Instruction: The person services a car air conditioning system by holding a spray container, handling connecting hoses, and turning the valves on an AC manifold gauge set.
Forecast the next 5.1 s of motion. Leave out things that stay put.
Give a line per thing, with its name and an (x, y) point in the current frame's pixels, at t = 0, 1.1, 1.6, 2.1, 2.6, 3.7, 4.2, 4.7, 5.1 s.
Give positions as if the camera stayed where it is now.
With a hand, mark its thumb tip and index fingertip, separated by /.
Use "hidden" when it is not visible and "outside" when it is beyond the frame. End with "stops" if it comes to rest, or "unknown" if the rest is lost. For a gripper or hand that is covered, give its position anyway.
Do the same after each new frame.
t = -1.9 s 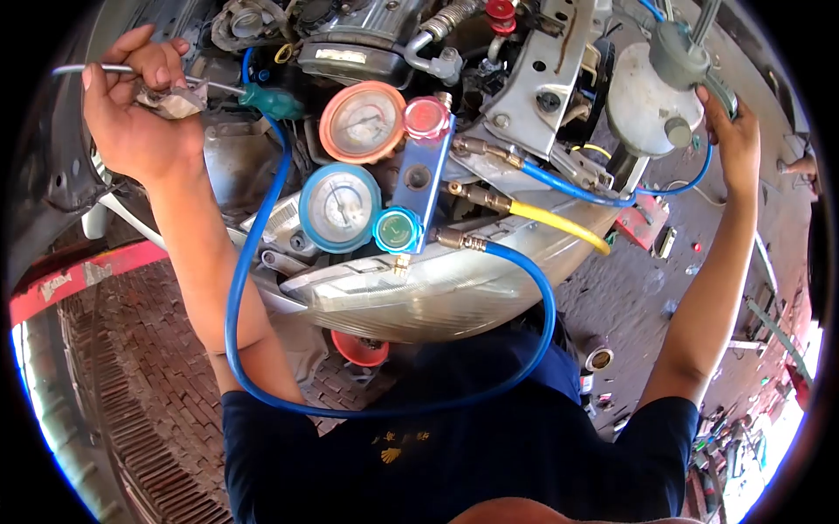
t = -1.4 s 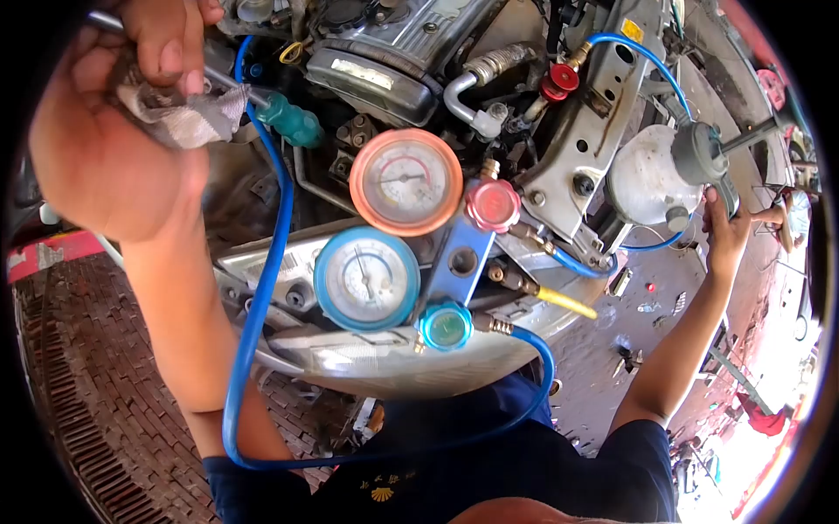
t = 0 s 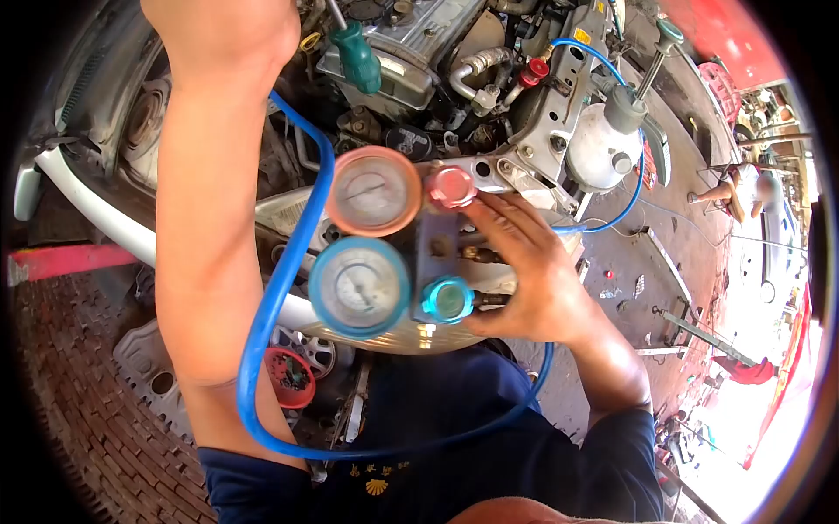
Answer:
green-handled screwdriver: (338, 18) (330, 38) hidden hidden hidden hidden hidden hidden hidden
right hand: (470, 303)/(480, 195) (477, 321)/(504, 207) (530, 281)/(538, 210) (499, 291)/(516, 211) (496, 289)/(510, 193) (566, 194)/(555, 174) (562, 197)/(555, 177) (561, 196)/(555, 176) (561, 170)/(560, 147)

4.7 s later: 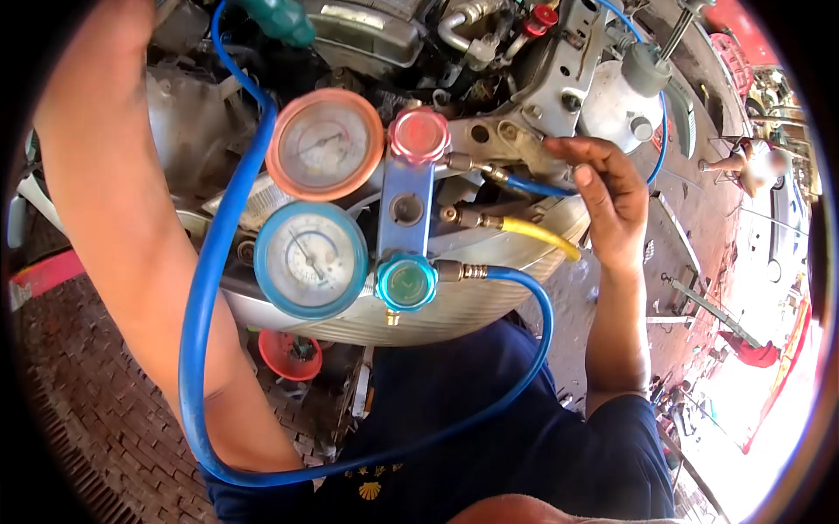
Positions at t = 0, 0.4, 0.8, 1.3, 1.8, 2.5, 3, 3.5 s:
right hand: (578, 169)/(570, 144) (578, 137)/(577, 109) unknown

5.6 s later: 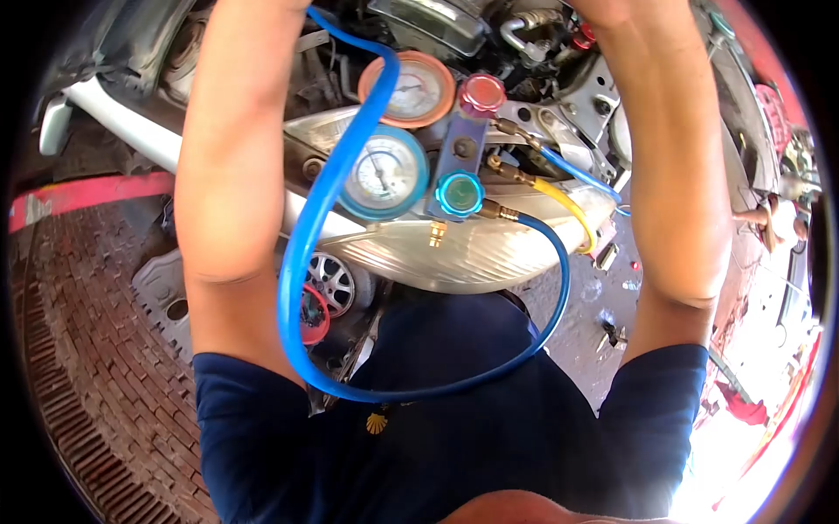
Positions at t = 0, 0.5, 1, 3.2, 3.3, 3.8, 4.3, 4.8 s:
crumpled grey rag: hidden hidden hidden hidden hidden outside outside (240, 10)
yellow hose: (569, 206) (569, 206) (569, 206) (569, 206) (569, 206) (569, 206) (554, 205) (541, 200)

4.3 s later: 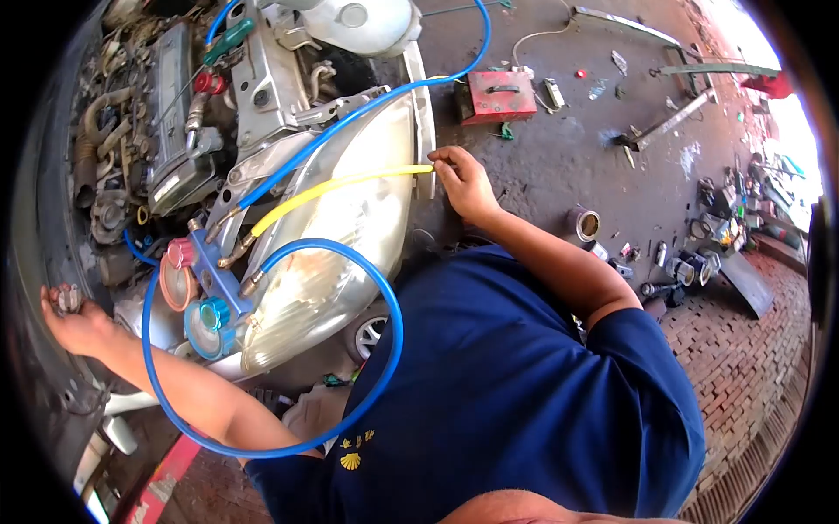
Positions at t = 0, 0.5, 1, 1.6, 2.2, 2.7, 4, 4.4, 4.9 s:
crumpled grey rag: (69, 300) (112, 338) (173, 378) hidden hidden hidden hidden hidden hidden
yellow hose: (334, 185) (339, 185) (411, 172) hidden hidden hidden hidden (377, 149) (370, 163)
left hand: (46, 302)/(46, 285) (125, 371)/(121, 361) (163, 364)/(159, 358) (178, 349)/(173, 331) (187, 345)/(176, 320) (187, 347)/(176, 324) (220, 335)/(172, 325) (218, 337)/(170, 325) (201, 340)/(166, 324)
right hand: (438, 165)/(436, 159) (447, 129)/(439, 125) (241, 256)/(244, 237) (247, 252)/(249, 240) (253, 256)/(256, 243) (257, 254)/(256, 239) (252, 242)/(258, 225) (243, 250)/(259, 237) (234, 268)/(265, 271)

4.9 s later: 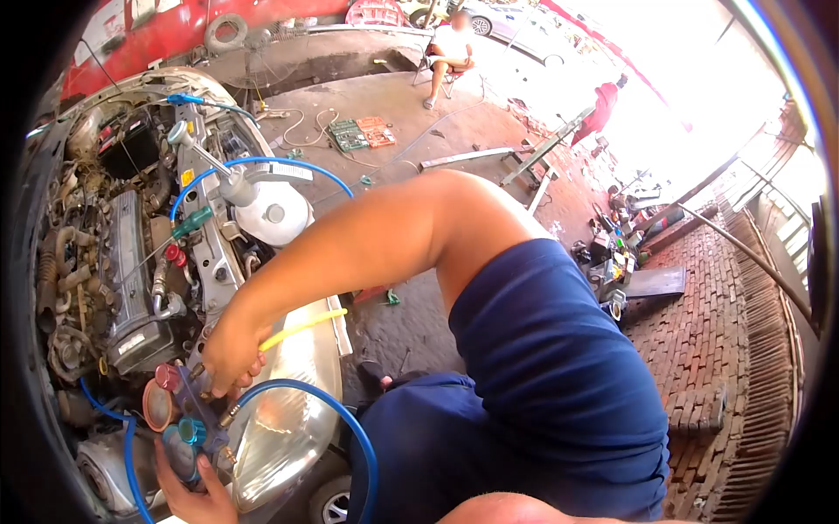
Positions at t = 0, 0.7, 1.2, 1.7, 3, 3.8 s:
yellow hose: (302, 326) (293, 329) (275, 357) (257, 385) hidden hidden
left hand: (194, 462)/(157, 444) (196, 450)/(156, 435) (200, 451)/(155, 438) (205, 455)/(155, 444) (211, 450)/(158, 441) (211, 451)/(155, 440)
right hand: (220, 398)/(245, 403) (217, 398)/(239, 402) (225, 397)/(234, 380) (222, 396)/(229, 378) (226, 383)/(227, 368) (221, 380)/(209, 369)

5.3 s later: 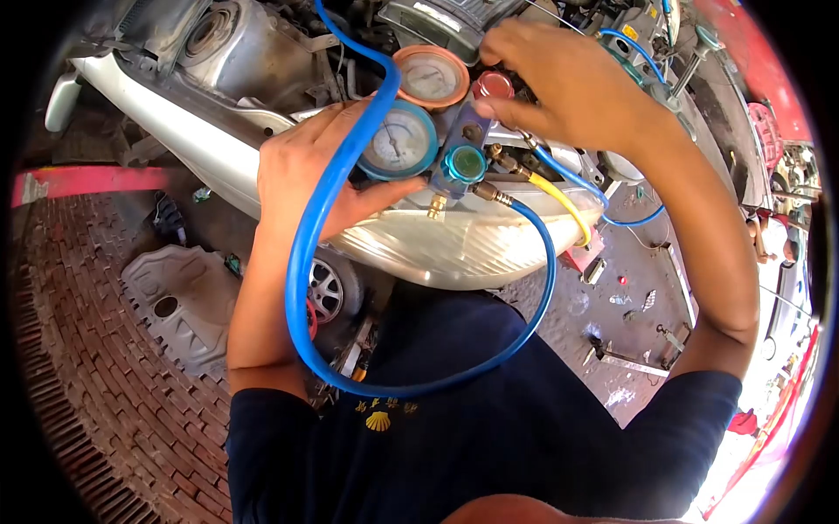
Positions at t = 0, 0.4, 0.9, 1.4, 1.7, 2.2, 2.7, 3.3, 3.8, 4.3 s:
left hand: (411, 182)/(391, 92) (412, 182)/(390, 92) (415, 185)/(389, 95) (417, 187)/(393, 94) (418, 187)/(389, 99) (419, 185)/(394, 97) (421, 190)/(386, 99) (329, 133)/(329, 108) (316, 123)/(316, 109) outside
right hand: (492, 106)/(509, 69) (473, 103)/(504, 80) (432, 183)/(497, 154) (450, 186)/(479, 151) (464, 206)/(466, 157) (471, 203)/(464, 159) (593, 182)/(615, 146) (606, 196)/(612, 178) (607, 113)/(601, 96) (569, 87)/(571, 96)

